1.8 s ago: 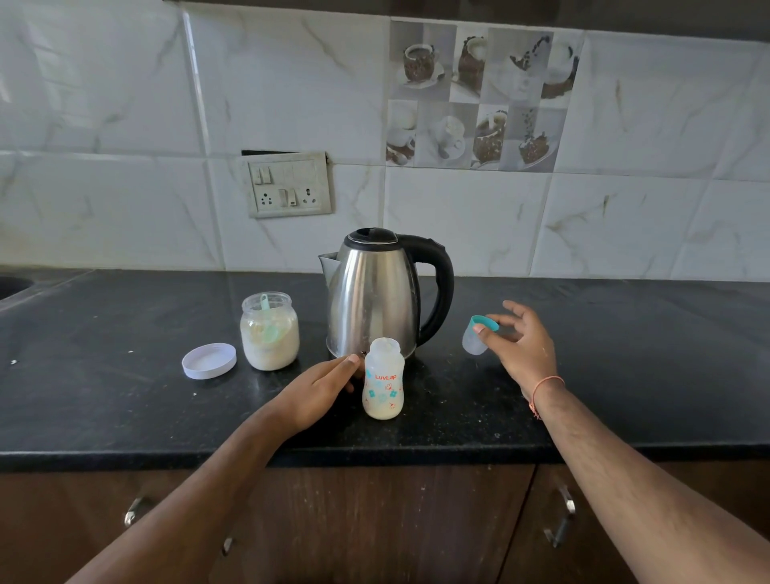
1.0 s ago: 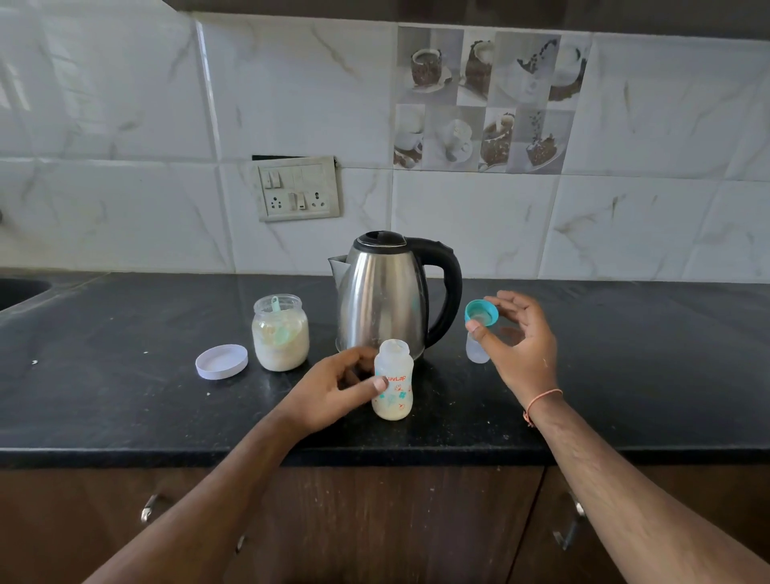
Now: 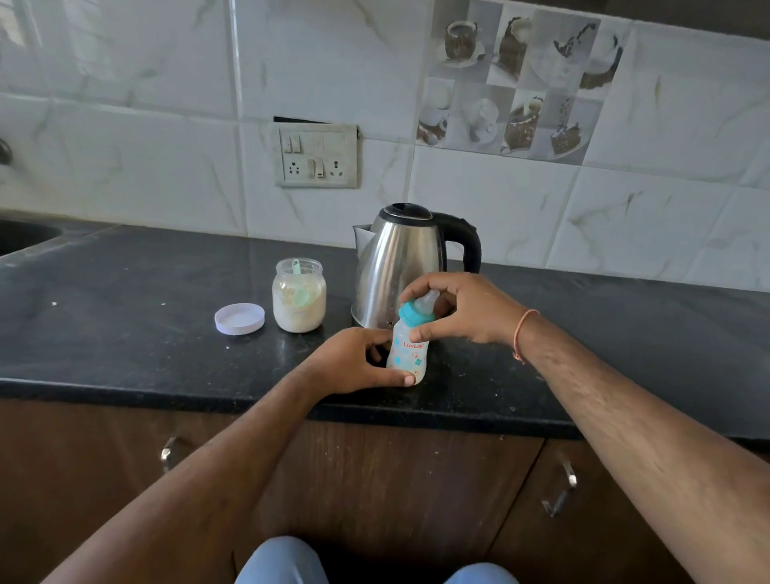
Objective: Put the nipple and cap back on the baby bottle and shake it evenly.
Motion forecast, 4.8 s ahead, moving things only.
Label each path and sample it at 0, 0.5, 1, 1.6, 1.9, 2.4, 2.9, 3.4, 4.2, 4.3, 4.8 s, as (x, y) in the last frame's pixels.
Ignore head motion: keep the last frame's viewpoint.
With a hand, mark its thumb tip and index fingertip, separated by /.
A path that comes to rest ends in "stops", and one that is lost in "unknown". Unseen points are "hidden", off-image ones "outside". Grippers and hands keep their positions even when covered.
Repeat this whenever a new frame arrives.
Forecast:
right hand: (413, 333)/(403, 300) (420, 327)/(413, 297) (417, 325)/(404, 299) (405, 326)/(409, 296) (420, 332)/(417, 300) (417, 325)/(420, 293) (405, 327)/(420, 302) (413, 320)/(411, 297) stops

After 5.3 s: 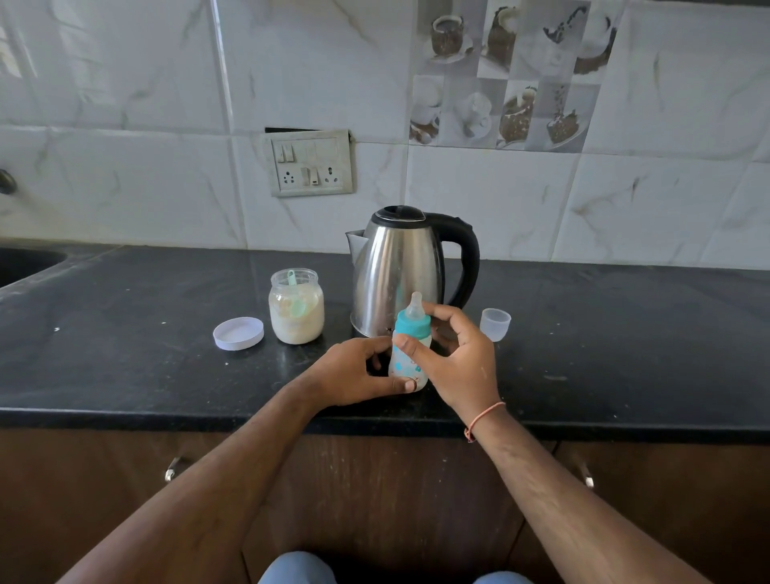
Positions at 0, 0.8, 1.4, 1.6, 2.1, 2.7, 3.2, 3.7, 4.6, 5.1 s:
clear plastic bottle cap: (494, 324) (494, 324) (494, 324) (494, 324) (494, 324) (494, 324) (494, 324) (494, 324) (476, 330) (436, 298)
left hand: (412, 384)/(406, 354) (413, 384)/(412, 353) (414, 384)/(409, 354) (417, 384)/(411, 361) (427, 383)/(415, 362) (423, 380)/(416, 360) (425, 385)/(419, 361) (431, 380)/(415, 355) (422, 384)/(409, 339) (421, 381)/(410, 338)
right hand: (401, 334)/(421, 308) (407, 337)/(420, 299) (412, 333)/(416, 304) (408, 332)/(408, 302) (411, 336)/(410, 307) (409, 330)/(414, 303) (409, 335)/(412, 309) (403, 331)/(415, 303) (461, 343)/(485, 314) (430, 323)/(437, 279)

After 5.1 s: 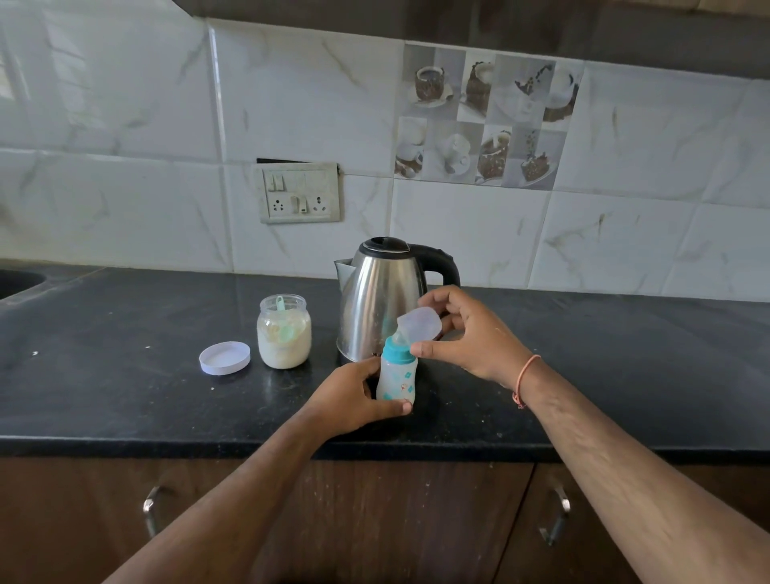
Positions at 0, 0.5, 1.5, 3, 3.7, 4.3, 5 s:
printed baby bottle: (397, 379) (397, 380) (398, 379) (442, 362) (475, 350) (431, 371) (477, 349)
nipple with teal screw ring: (399, 347) (400, 346) (402, 348) (471, 337) (518, 352) (462, 343) (520, 361)
clear plastic bottle cap: (420, 325) (401, 335) (401, 335) (482, 329) (530, 353) (474, 333) (534, 364)
left hand: (405, 405)/(395, 363) (406, 405)/(395, 364) (406, 404)/(402, 370) (413, 416)/(397, 351) stops
right hand: (414, 349)/(420, 306) (402, 349)/(388, 308) (378, 378)/(389, 313) (454, 341)/(493, 316) (478, 336)/(517, 333) (456, 341)/(488, 327) (483, 336)/(522, 342)

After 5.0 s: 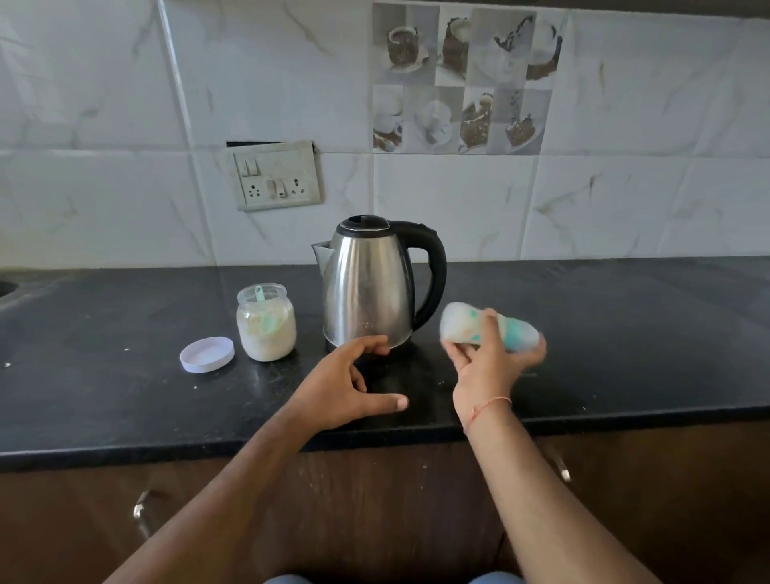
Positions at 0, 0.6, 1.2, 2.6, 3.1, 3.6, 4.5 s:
printed baby bottle: (467, 325) (410, 351) (406, 353) (404, 355) (447, 328) (473, 322) (418, 348)
nipple with teal screw ring: (511, 335) (441, 322) (435, 322) (429, 326) (488, 323) (516, 336) (450, 321)
clear plastic bottle cap: (526, 337) (454, 313) (447, 311) (440, 313) (501, 322) (529, 340) (462, 314)
right hand: (472, 312)/(513, 315) (428, 321)/(465, 300) (416, 325)/(454, 298) (416, 327)/(447, 299) (463, 310)/(492, 307) (478, 311)/(515, 315) (439, 320)/(469, 303)

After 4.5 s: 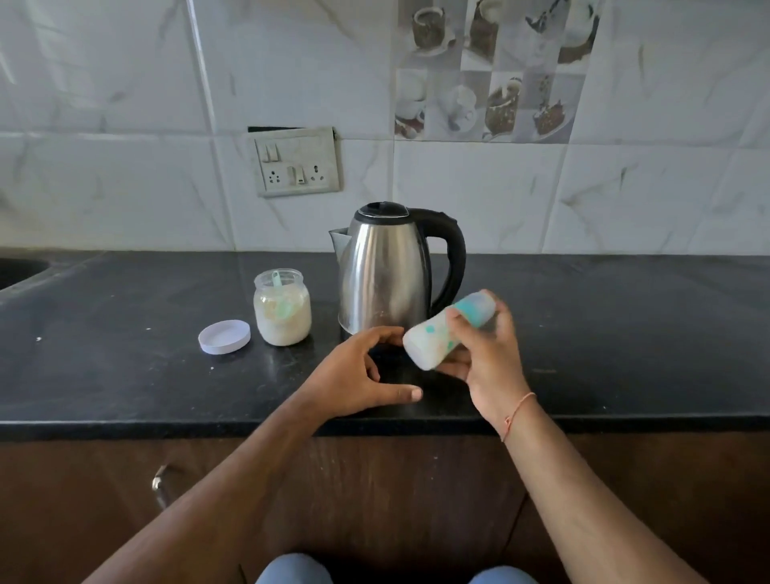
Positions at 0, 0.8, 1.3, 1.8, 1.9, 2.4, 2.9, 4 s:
printed baby bottle: (433, 340) (448, 328) (491, 314) (424, 338) (413, 345) (401, 341) (402, 343) (464, 319)
nipple with teal screw ring: (467, 313) (489, 313) (536, 327) (458, 311) (444, 315) (421, 305) (419, 306) (508, 315)
clear plastic bottle cap: (480, 306) (505, 308) (552, 330) (471, 303) (455, 303) (427, 293) (424, 292) (523, 314)
left hand: (419, 394)/(402, 327) (419, 394)/(402, 328) (419, 387)/(399, 330) (417, 386)/(406, 341) (420, 381)/(403, 353) (394, 344)/(400, 377) (400, 379)/(387, 363) (402, 389)/(391, 347)
right hand: (456, 311)/(487, 296) (468, 305)/(503, 297) (500, 303)/(532, 311) (435, 306)/(468, 292) (416, 309)/(452, 289) (407, 340)/(429, 288) (401, 339)/(434, 281) (472, 304)/(513, 297)

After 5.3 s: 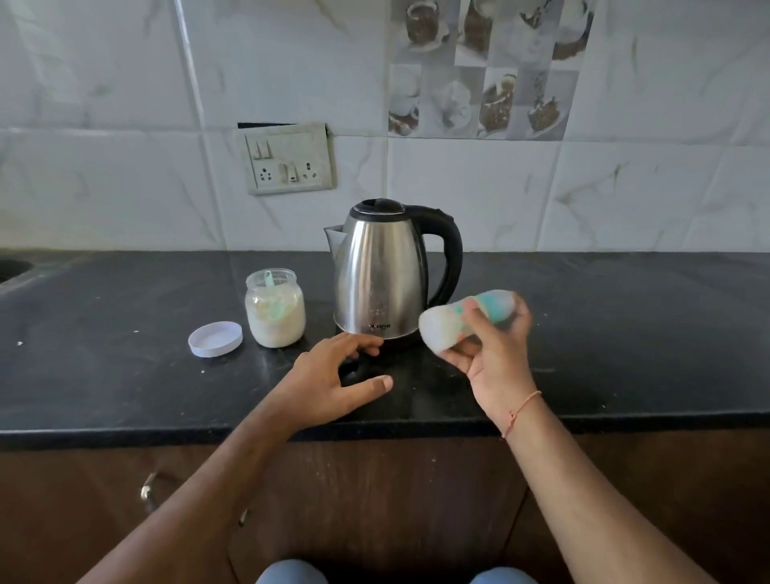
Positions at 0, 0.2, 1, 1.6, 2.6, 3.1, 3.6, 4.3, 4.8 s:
printed baby bottle: (448, 325) (493, 311) (460, 316) (416, 341) (459, 312) (464, 311) (445, 318) (401, 339) (434, 317)
nipple with teal screw ring: (486, 308) (536, 327) (503, 309) (446, 311) (503, 311) (509, 315) (486, 306) (426, 309) (469, 295)
clear plastic bottle cap: (500, 303) (550, 331) (517, 308) (459, 299) (517, 311) (523, 315) (502, 304) (437, 298) (483, 287)
left hand: (391, 380)/(383, 342) (390, 379)/(383, 342) (392, 380)/(385, 343) (393, 380)/(387, 343) (395, 382)/(388, 343) (394, 381)/(386, 342) (394, 383)/(384, 346) (409, 368)/(389, 349) (383, 355)/(395, 351)
right hand: (466, 304)/(502, 293) (494, 302)/(532, 306) (473, 298)/(506, 292) (443, 305)/(472, 289) (468, 299)/(501, 290) (469, 299)/(501, 291) (467, 300)/(494, 290) (420, 304)/(441, 278) (444, 305)/(493, 281)

